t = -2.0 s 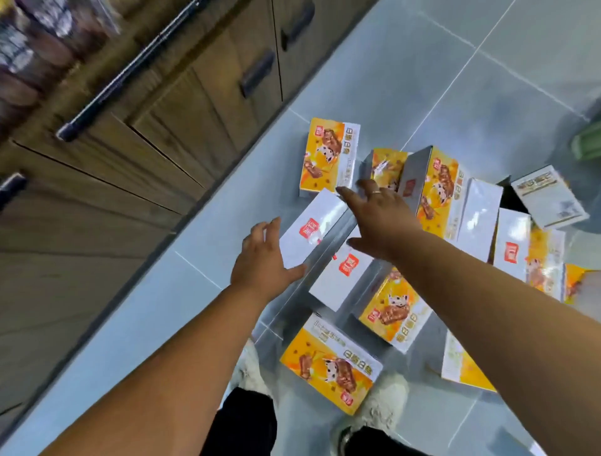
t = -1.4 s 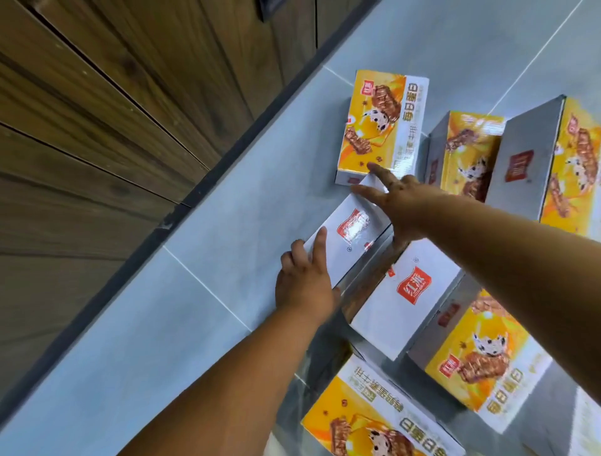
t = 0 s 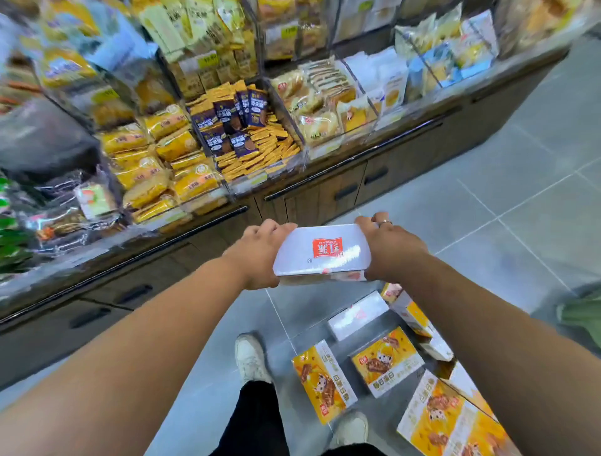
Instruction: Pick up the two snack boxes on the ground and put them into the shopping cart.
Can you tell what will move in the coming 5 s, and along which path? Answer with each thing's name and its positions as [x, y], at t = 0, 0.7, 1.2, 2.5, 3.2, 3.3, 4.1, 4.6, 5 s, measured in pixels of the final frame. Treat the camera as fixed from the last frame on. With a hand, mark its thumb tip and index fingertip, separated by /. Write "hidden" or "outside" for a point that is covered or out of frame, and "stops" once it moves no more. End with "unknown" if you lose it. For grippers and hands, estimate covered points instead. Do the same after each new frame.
yellow and white snack box: [322, 254] outside hidden hidden hidden hidden hidden hidden hidden
left hand: [286, 271]/[297, 218] outside unknown
right hand: [365, 275]/[361, 228] [101, 408]/[53, 256] unknown

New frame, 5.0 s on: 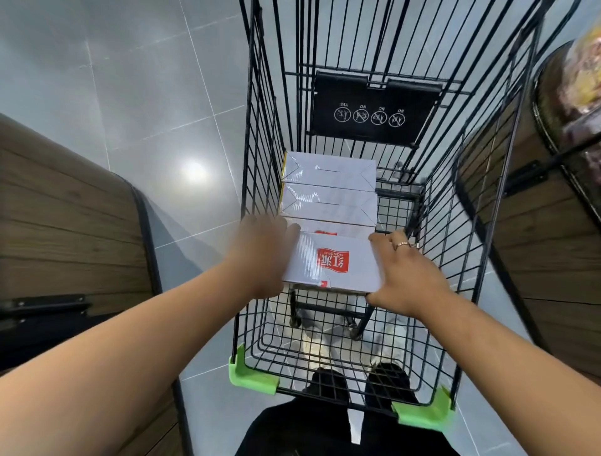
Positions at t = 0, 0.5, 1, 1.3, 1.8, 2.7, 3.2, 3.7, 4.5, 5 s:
yellow and white snack box: [331, 263] [321, 282] [319, 280] [318, 280] [325, 283] outside hidden hidden hidden hidden
left hand: [281, 269]/[293, 225] [274, 287]/[285, 245] [277, 286]/[290, 246] [274, 293]/[288, 247] [282, 264]/[295, 228] outside unknown
right hand: [370, 298]/[371, 240] [357, 313]/[360, 258] [352, 307]/[357, 264] [351, 306]/[353, 262] [370, 304]/[377, 250] outside unknown

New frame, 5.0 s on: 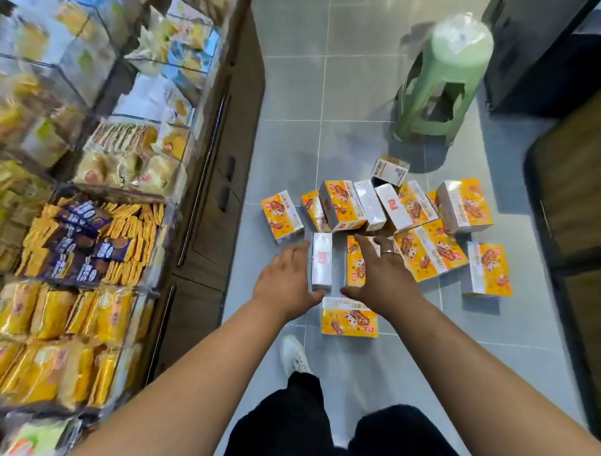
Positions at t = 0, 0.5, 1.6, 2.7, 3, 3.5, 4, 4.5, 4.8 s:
yellow and white snack box: [322, 260] [322, 260] [316, 262] [339, 220] [376, 224] [490, 303] outside hidden hidden
left hand: [326, 285]/[304, 233] [326, 258]/[305, 232] [314, 278]/[305, 253] [322, 228]/[328, 186] [351, 236]/[365, 182] [446, 319]/[530, 254] unknown
right hand: [340, 288]/[358, 232] [334, 254]/[341, 222] [326, 259]/[318, 241] [364, 229]/[372, 190] [403, 247]/[426, 192] [551, 396]/outside unknown

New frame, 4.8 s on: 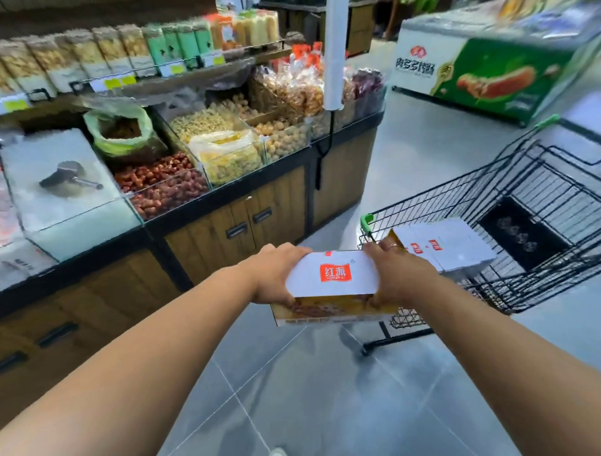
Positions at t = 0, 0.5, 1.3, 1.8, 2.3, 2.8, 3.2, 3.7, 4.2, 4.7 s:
yellow and white snack box: [333, 284] [399, 250] [410, 248] [392, 262] [388, 276] [386, 277] [391, 279] [391, 279] hidden hidden
left hand: [306, 301]/[318, 250] [377, 236]/[402, 202] [403, 214]/[427, 199] [388, 221]/[414, 216] [385, 232]/[408, 231] [384, 236]/[405, 233] [411, 233]/[436, 221] [463, 265]/[529, 252] outside unknown
right hand: [364, 301]/[362, 246] [429, 258]/[447, 220] [426, 236]/[455, 224] [398, 240]/[429, 241] [394, 260]/[420, 259] [394, 264]/[419, 261] [416, 258]/[446, 254] [468, 293]/[537, 310] unknown

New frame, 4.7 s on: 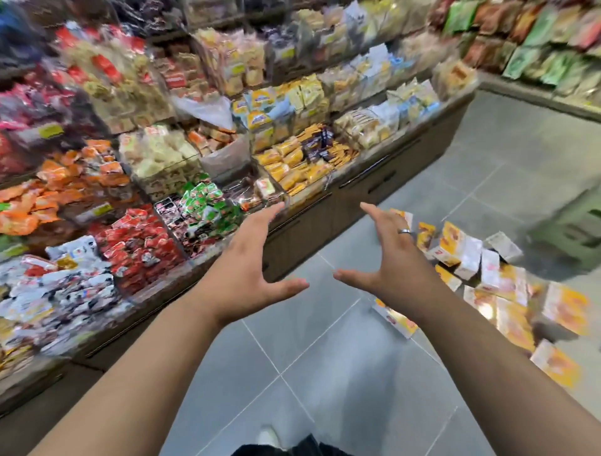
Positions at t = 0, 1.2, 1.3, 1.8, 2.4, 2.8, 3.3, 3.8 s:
yellow and white snack box: [395, 318] [395, 318] [395, 318] [395, 318] [395, 318] [398, 318] [407, 300] [438, 247]
left hand: [313, 281]/[289, 200] [453, 211]/[457, 173] [452, 210]/[456, 176] [428, 229]/[433, 212] [398, 282]/[399, 267] [391, 301]/[392, 284] [401, 281]/[407, 263] [427, 219]/[434, 197]
right hand: [335, 271]/[363, 200] [470, 221]/[502, 196] [471, 219]/[501, 199] [448, 246]/[475, 245] [416, 300]/[435, 298] [406, 315]/[428, 309] [418, 297]/[440, 292] [453, 237]/[484, 226]

